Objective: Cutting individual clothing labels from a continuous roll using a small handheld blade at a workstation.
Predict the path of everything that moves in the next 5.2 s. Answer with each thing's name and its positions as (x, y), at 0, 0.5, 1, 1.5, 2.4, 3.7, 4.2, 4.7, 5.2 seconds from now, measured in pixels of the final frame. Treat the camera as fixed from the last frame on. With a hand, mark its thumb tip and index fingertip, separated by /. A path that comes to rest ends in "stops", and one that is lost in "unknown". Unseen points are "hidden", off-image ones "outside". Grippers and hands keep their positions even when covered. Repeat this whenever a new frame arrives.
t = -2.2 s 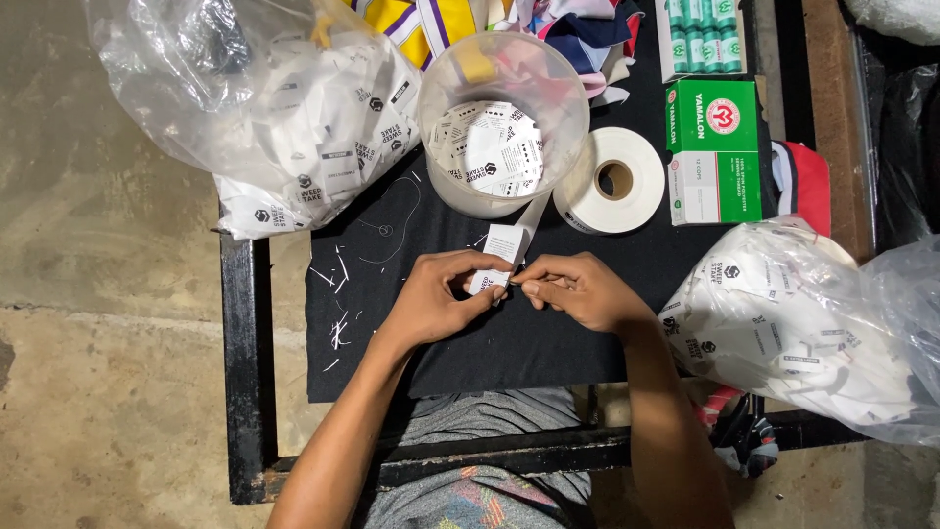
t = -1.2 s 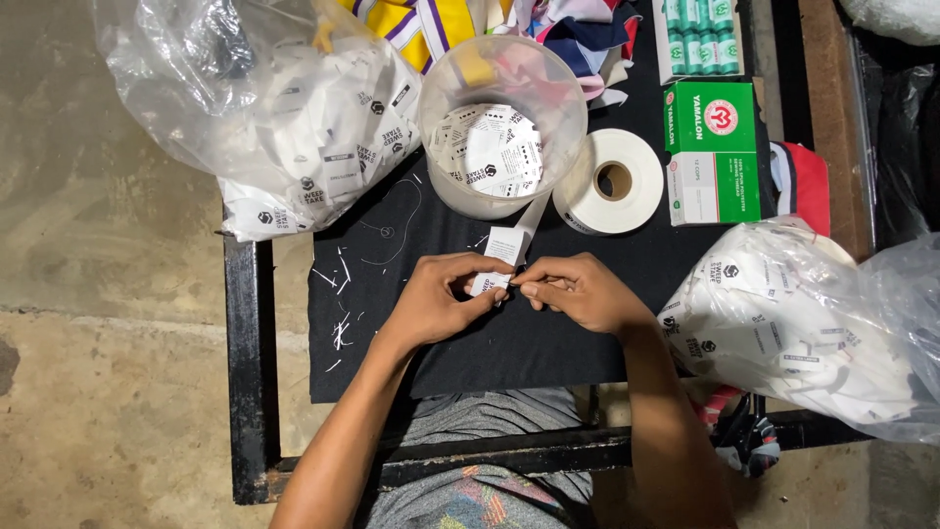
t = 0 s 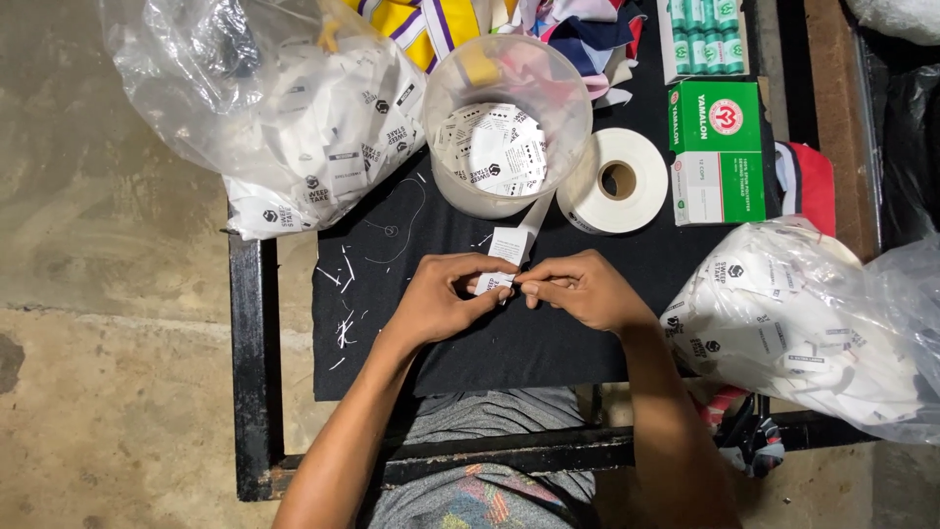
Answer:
small thread snips: (520, 281) (519, 281) (519, 280) (520, 282) (518, 283) (515, 284) (515, 282) (531, 278) (589, 257)
left hand: (505, 291)/(517, 270) (505, 293)/(516, 270) (505, 293)/(516, 271) (506, 294)/(516, 272) (507, 294)/(520, 271) (506, 292)/(519, 270) (508, 292)/(519, 268) (508, 290)/(517, 252) (493, 307)/(507, 296)
right hand: (527, 287)/(516, 290) (525, 288)/(512, 286) (525, 288)/(511, 285) (522, 290)/(511, 294) (524, 287)/(510, 286) (526, 287)/(511, 289) (524, 287)/(510, 286) (538, 288)/(524, 274) (552, 256)/(545, 240)

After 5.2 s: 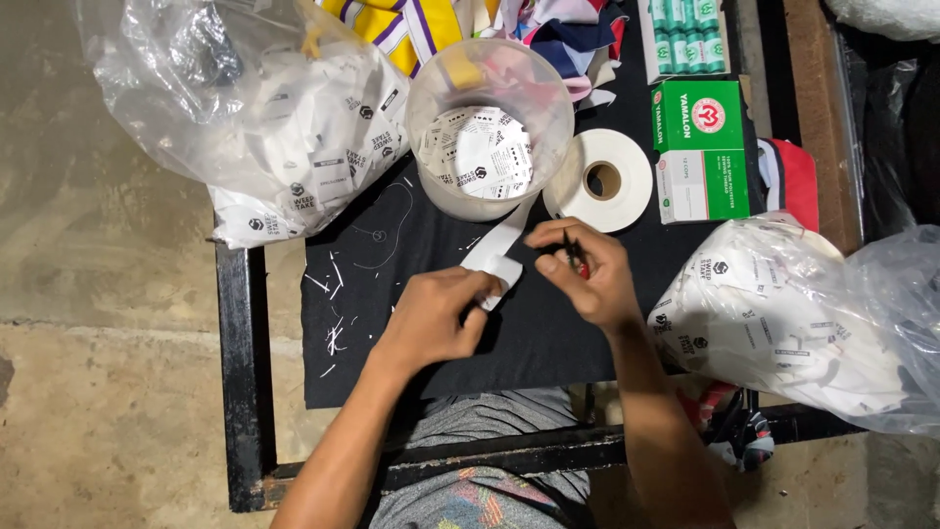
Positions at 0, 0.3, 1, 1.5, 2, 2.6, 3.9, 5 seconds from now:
small thread snips: (574, 257) (541, 280) (576, 269) (581, 268) (586, 265) (531, 288) (515, 290) (506, 291)
white label ribbon trailing from roll: (495, 259) (495, 254) (504, 266) (515, 272) (510, 268) (468, 262) (488, 265) (489, 262)
left hand: (482, 309)/(495, 298) (495, 320)/(495, 312) (486, 282)/(493, 314) (492, 261)/(528, 271) (480, 276)/(491, 243) (467, 255)/(433, 232) (488, 301)/(499, 275) (493, 304)/(505, 269)
right hand: (538, 257)/(530, 241) (510, 282)/(500, 276) (537, 281)/(536, 279) (541, 285)/(544, 285) (547, 277)/(552, 278) (494, 300)/(493, 296) (524, 289)/(512, 292) (512, 292)/(506, 304)

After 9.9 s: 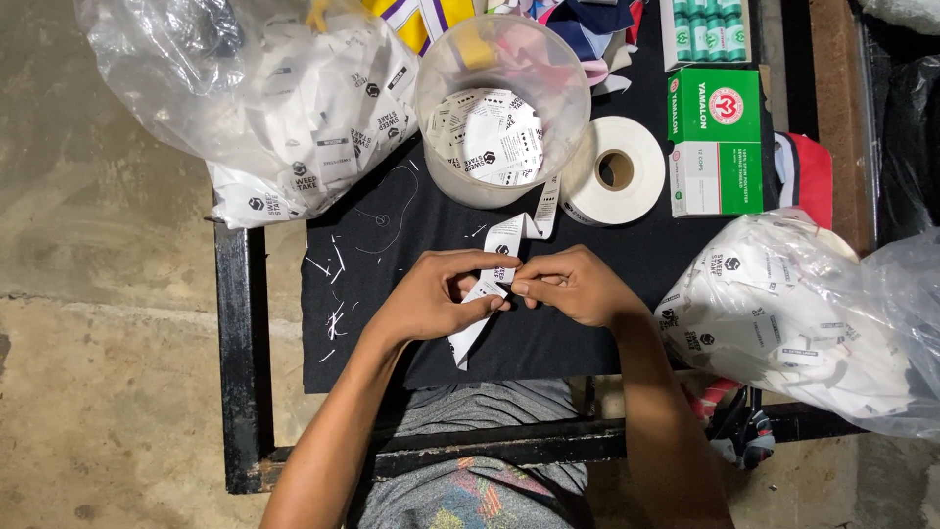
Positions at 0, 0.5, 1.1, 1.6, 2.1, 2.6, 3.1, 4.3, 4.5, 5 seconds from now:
small thread snips: (513, 284) (512, 284) (518, 287) (537, 273) (536, 269) (536, 270) (515, 258) stops
white label ribbon trailing from roll: (504, 245) (505, 246) (479, 237) (484, 223) stops
single white clothing label: hidden hidden (451, 320) (471, 315) (478, 312) (471, 296) (467, 277) (469, 262) stops
left hand: (492, 302)/(513, 264) (490, 303)/(512, 263) (464, 302)/(486, 253) (493, 300)/(503, 245) (498, 294)/(506, 246) (495, 280)/(498, 279) (486, 261)/(488, 257) (487, 257)/(497, 255) stops
right hand: (517, 285)/(513, 300) (518, 286)/(513, 302) (526, 292)/(514, 296) (503, 291)/(503, 279) (506, 281)/(502, 281) (506, 273)/(495, 264) (517, 262)/(502, 248) stops

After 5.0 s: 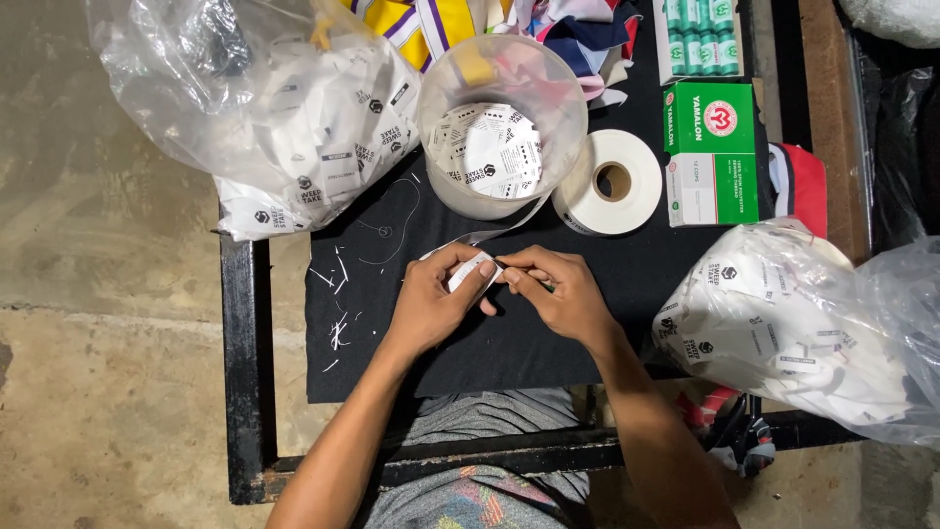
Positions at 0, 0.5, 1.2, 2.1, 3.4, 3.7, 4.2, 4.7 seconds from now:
small thread snips: (508, 269) (510, 268) (522, 274) (522, 274) (527, 266) (545, 273) (531, 289) hidden
single white clothing label: (470, 273) (471, 275) (473, 277) (473, 280) (478, 281) (472, 295) (471, 268) (490, 277)
left hand: (492, 267)/(500, 267) (495, 265)/(501, 269) (494, 270)/(500, 270) (500, 272)/(504, 275) (501, 271)/(507, 273) (480, 268)/(489, 260) (458, 247)/(472, 238) (446, 236)/(459, 218)

